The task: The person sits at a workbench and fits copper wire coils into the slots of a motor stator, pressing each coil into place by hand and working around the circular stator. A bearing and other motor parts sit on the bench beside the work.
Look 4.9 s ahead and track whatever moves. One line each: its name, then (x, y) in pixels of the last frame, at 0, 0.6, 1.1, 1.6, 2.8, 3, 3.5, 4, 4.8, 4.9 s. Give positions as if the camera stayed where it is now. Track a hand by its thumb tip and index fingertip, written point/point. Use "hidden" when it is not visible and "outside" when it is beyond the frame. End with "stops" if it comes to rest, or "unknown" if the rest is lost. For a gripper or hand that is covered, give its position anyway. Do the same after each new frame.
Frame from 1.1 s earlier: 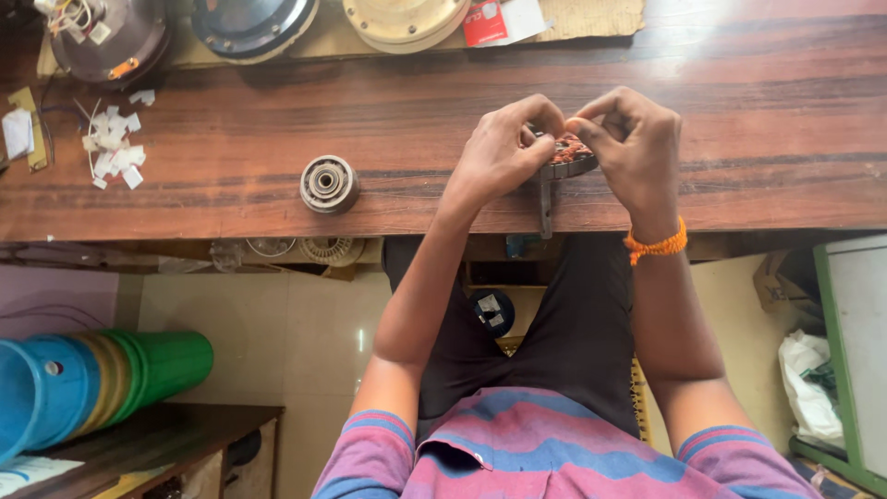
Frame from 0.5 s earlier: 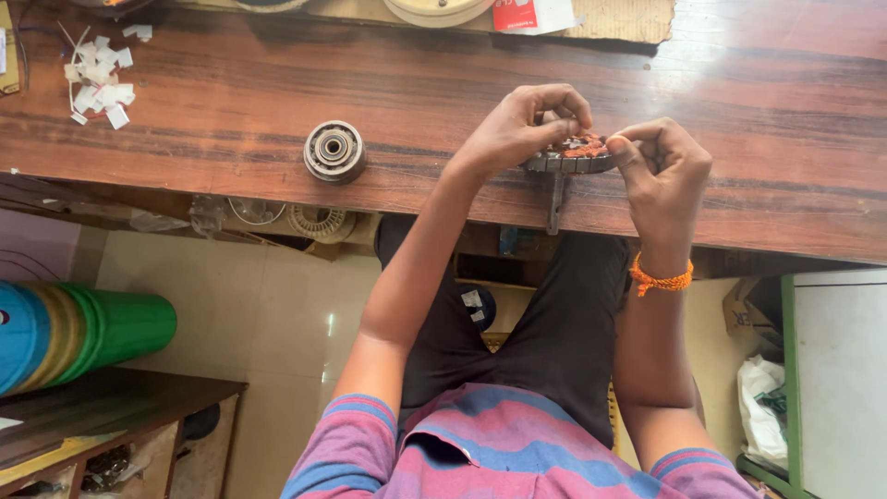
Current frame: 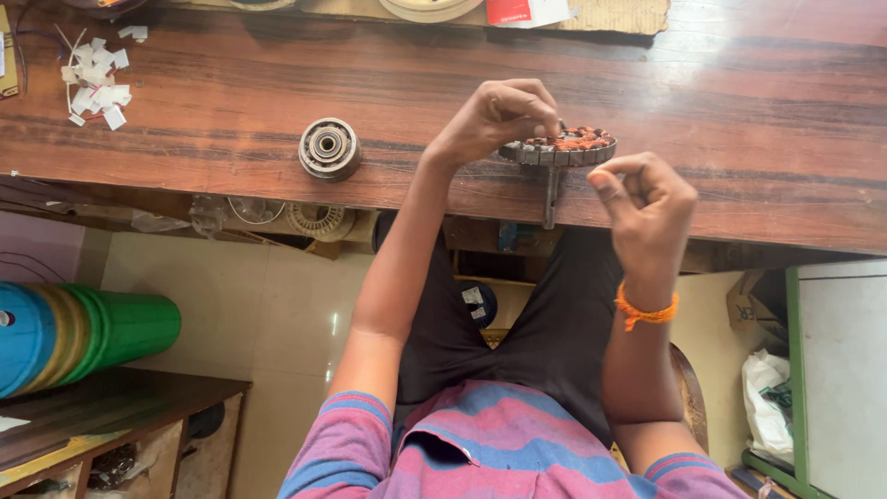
left hand: (555, 130)/(567, 121) (543, 141)/(560, 136) (544, 181)/(548, 145) (568, 177)/(570, 143) (585, 131)/(568, 80) (591, 119)/(590, 116) (555, 142)/(565, 135) (572, 175)/(576, 134) (578, 177)/(581, 139) (579, 178)/(582, 139)
right hand: (595, 170)/(602, 173) (545, 219)/(550, 227) (543, 225)/(546, 232) (621, 193)/(615, 188) (588, 95)/(601, 92) (595, 96)/(612, 99) (547, 175)/(556, 178) (572, 172)/(578, 179) (589, 144)/(602, 143) (589, 138)/(600, 135)

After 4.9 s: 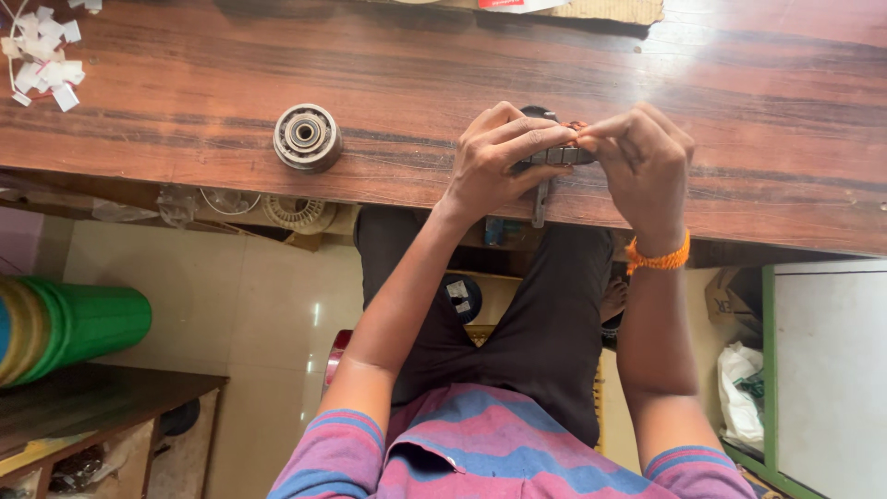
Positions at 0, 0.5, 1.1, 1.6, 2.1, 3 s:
left hand: (569, 172)/(573, 133) (572, 173)/(563, 133) (546, 133)/(546, 128) (543, 135)/(548, 124) (555, 177)/(563, 151) (541, 183)/(546, 149)
right hand: (579, 131)/(591, 129) (569, 122)/(602, 119) (572, 150)/(585, 156) (551, 187)/(558, 200) (562, 179)/(560, 173) (569, 183)/(572, 179)

